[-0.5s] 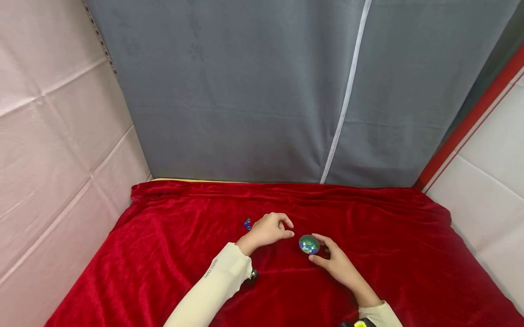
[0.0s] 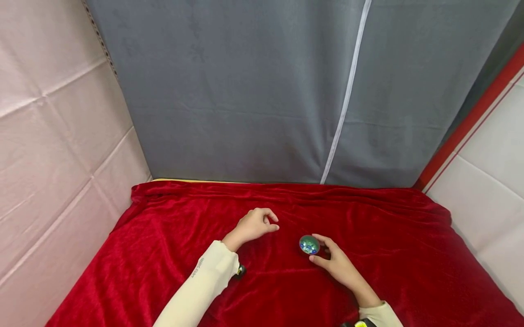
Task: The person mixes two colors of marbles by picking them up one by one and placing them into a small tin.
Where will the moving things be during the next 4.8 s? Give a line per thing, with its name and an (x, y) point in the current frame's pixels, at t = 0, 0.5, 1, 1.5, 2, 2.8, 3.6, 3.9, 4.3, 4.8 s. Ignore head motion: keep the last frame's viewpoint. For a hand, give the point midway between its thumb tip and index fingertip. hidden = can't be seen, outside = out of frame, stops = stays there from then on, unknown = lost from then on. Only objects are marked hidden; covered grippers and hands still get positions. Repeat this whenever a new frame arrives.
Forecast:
blue glass marble: (245, 224) (245, 224) (245, 224) (245, 224) (246, 223) (246, 222) (252, 221) (259, 221) (270, 224) (288, 230)
left hand: (277, 226) (262, 223) (249, 225) (244, 226) (244, 227) (244, 227) (251, 225) (258, 226) (270, 228) (288, 235)

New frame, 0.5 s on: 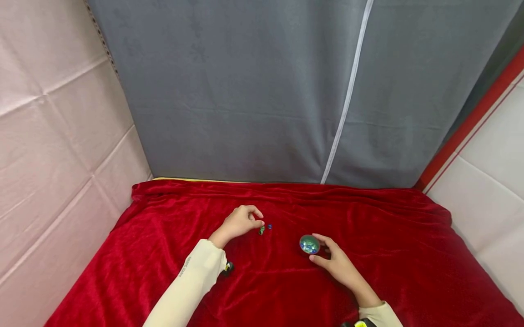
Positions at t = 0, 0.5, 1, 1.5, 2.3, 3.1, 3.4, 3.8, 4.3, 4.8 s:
blue glass marble: (246, 224) (246, 224) (246, 224) (246, 223) (246, 222) (253, 220) (259, 221) (271, 224) (288, 230) (299, 236)
left hand: (262, 222) (249, 224) (245, 226) (245, 226) (245, 226) (251, 225) (258, 225) (270, 228) (289, 235) (300, 241)

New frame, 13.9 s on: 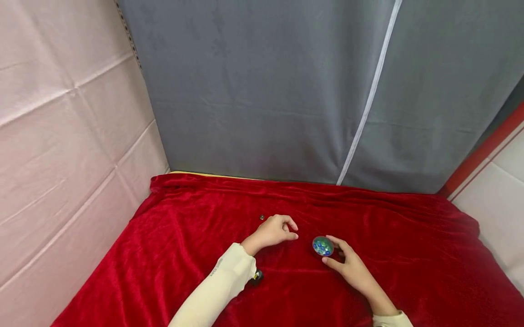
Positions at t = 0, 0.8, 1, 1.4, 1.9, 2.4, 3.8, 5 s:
green glass marble: (274, 231) (274, 231) (274, 231) (274, 231) (273, 231) (273, 231) (297, 230) (315, 240)
left hand: (298, 235) (280, 232) (277, 233) (274, 233) (273, 233) (274, 234) (298, 234) (316, 244)

